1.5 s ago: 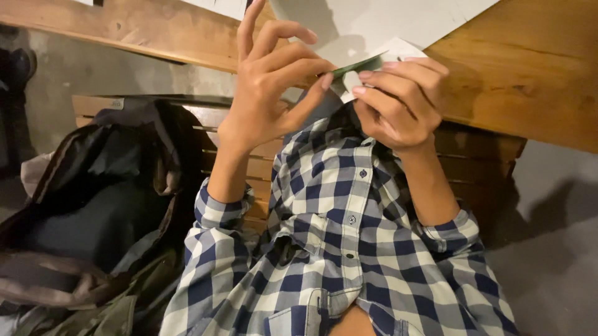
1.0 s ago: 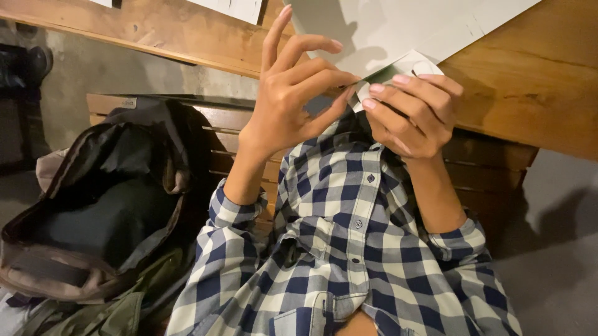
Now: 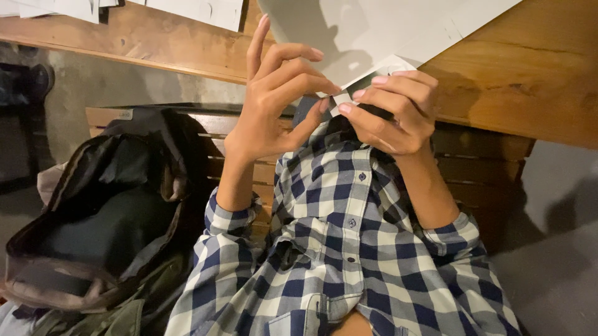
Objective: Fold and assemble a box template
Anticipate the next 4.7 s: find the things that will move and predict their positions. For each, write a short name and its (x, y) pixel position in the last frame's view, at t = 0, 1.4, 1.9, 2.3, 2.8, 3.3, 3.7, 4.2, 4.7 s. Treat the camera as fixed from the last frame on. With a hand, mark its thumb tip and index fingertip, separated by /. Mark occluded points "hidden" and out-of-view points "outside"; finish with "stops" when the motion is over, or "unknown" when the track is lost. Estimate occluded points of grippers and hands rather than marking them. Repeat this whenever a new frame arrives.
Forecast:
white cardboard box template with green outside: (378, 28) (364, 32) (368, 28) (366, 29) (363, 34) (364, 33) (369, 32) stops
right hand: (351, 97)/(341, 105) (351, 97)/(343, 107) (346, 104)/(343, 110) (346, 98)/(342, 108) (352, 100)/(344, 110) (343, 101)/(336, 111) (342, 97)/(334, 110) (340, 107)/(334, 113) (343, 107)/(339, 111)

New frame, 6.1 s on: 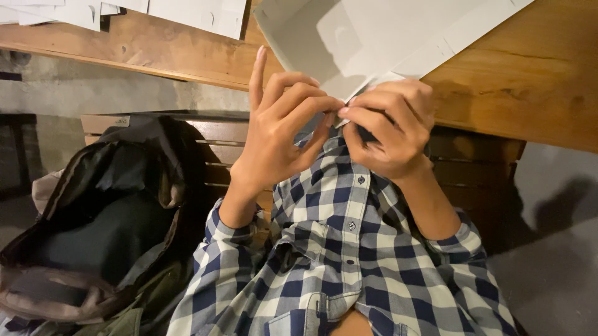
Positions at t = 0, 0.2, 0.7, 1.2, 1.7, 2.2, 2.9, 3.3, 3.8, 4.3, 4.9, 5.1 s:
white cardboard box template with green outside: (378, 39) (382, 42) (395, 39) (396, 39) (406, 37) (407, 46) (422, 45) (427, 43) (430, 15) (428, 11) (463, 19) (457, 26)
left hand: (333, 113)/(339, 106) (341, 121)/(340, 114) (345, 128)/(337, 119) (336, 117)/(333, 124) (333, 116)/(329, 116) (299, 109)/(303, 108) (349, 123)/(358, 121) (360, 125)/(368, 119) (368, 122)/(376, 115) (369, 122)/(372, 116) (367, 126)/(380, 118) (365, 128)/(375, 122)
right hand: (355, 104)/(348, 108) (353, 111)/(366, 92) (356, 111)/(361, 111) (343, 109)/(349, 116) (359, 122)/(373, 80) (401, 110)/(404, 102) (404, 77)/(412, 91) (382, 90)/(391, 93) (369, 90)/(378, 103) (369, 94)/(377, 97) (489, 113)/(477, 108) (461, 124)/(450, 117)

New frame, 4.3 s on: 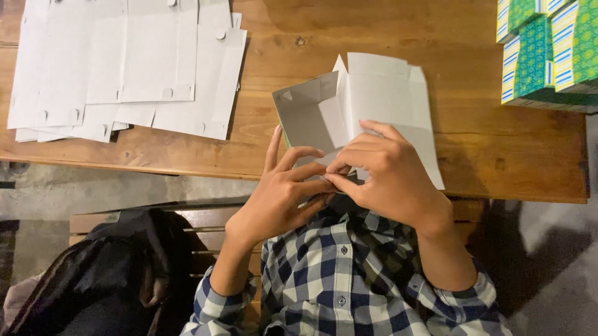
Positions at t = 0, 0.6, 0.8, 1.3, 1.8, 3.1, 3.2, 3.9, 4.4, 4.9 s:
white cardboard box template with green outside: (357, 117) (380, 120) (378, 124) (380, 129) (377, 126) (364, 114) (360, 118) (359, 117) (360, 121) (384, 115)
left hand: (332, 195)/(334, 190) (330, 198)/(340, 191) (329, 201)/(336, 194) (327, 211)/(334, 206) (325, 211)/(337, 204) (333, 200)/(348, 186) (334, 198)/(350, 183) (347, 192)/(347, 185) (353, 208)/(356, 194) (383, 174)/(366, 158)
right hand: (327, 174)/(333, 175) (415, 180)/(406, 177) (403, 190)/(394, 186) (387, 182)/(377, 196) (384, 170)/(379, 156) (340, 178)/(339, 181) (341, 174)/(339, 177) (367, 204)/(358, 210) (362, 183)/(361, 198) (363, 183)/(358, 199)

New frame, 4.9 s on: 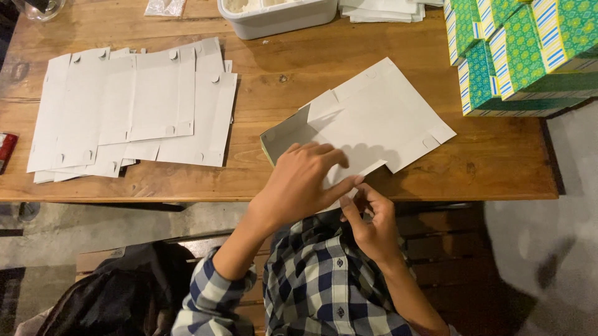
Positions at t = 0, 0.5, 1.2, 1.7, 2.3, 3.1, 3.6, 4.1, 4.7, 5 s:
white cardboard box template with green outside: (353, 133) (350, 134) (310, 162) (320, 157) (329, 156) (322, 159) (319, 159) (312, 164) (321, 160) (328, 166)
left hand: (356, 182)/(343, 171) (384, 164)/(377, 150) (331, 188)/(339, 177) (345, 191)/(354, 178) (346, 198)/(354, 186) (338, 195)/(345, 182) (344, 198)/(347, 186) (344, 201)/(343, 180) (375, 251)/(344, 176) (334, 255)/(329, 207)
right hand: (343, 194)/(342, 209) (344, 196)/(345, 212) (357, 196)/(359, 209) (352, 190)/(352, 191) (354, 195)/(358, 181) (356, 190)/(351, 187) (347, 190)/(345, 194) (352, 193)/(342, 201) (358, 183)/(364, 187) (378, 169)/(376, 173)

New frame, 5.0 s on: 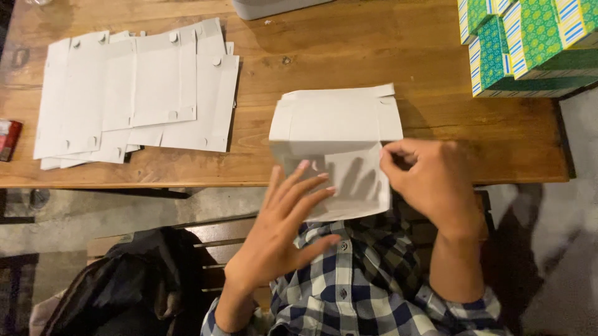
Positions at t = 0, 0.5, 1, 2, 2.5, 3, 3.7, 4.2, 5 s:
white cardboard box template with green outside: (335, 149) (337, 146) (335, 150) (347, 121) (345, 122) (340, 126) (339, 121) (332, 129) (336, 127)
left hand: (340, 237)/(335, 190) (358, 220)/(359, 206) (387, 214)/(388, 201) (329, 191)/(349, 180) (333, 183)/(335, 180) (330, 181)/(331, 177) (328, 166)/(334, 161) (329, 173)/(328, 171) (347, 163)/(349, 162)
right hand: (385, 152)/(383, 156) (380, 125)/(382, 123) (366, 108)/(380, 120) (372, 198)/(376, 173) (374, 175)/(365, 170) (373, 188)/(364, 187) (374, 191)/(362, 189) (380, 187)/(371, 183) (371, 187)/(364, 189)

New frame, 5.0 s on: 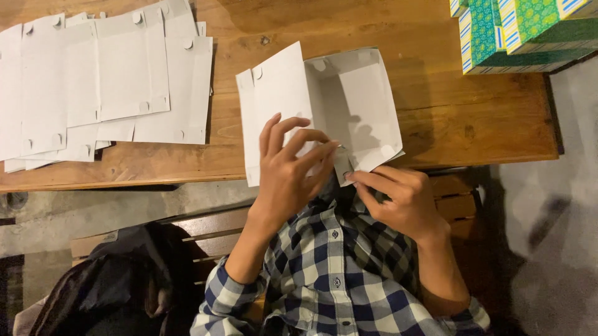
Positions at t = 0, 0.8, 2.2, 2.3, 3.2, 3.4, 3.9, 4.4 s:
white cardboard box template with green outside: (320, 114) (332, 113) (335, 116) (336, 116) (334, 118) (334, 120) (337, 116) (336, 112)
left hand: (333, 152)/(334, 151) (358, 155)/(362, 147) (357, 150)/(362, 146) (357, 150)/(361, 147) (352, 155)/(358, 148) stops
right hand: (358, 176)/(351, 179) (376, 156)/(369, 172) (370, 151)/(370, 170) (370, 150)/(368, 171) (362, 156)/(363, 172) (361, 156)/(363, 173) (372, 162)/(366, 173) (372, 162)/(364, 173)

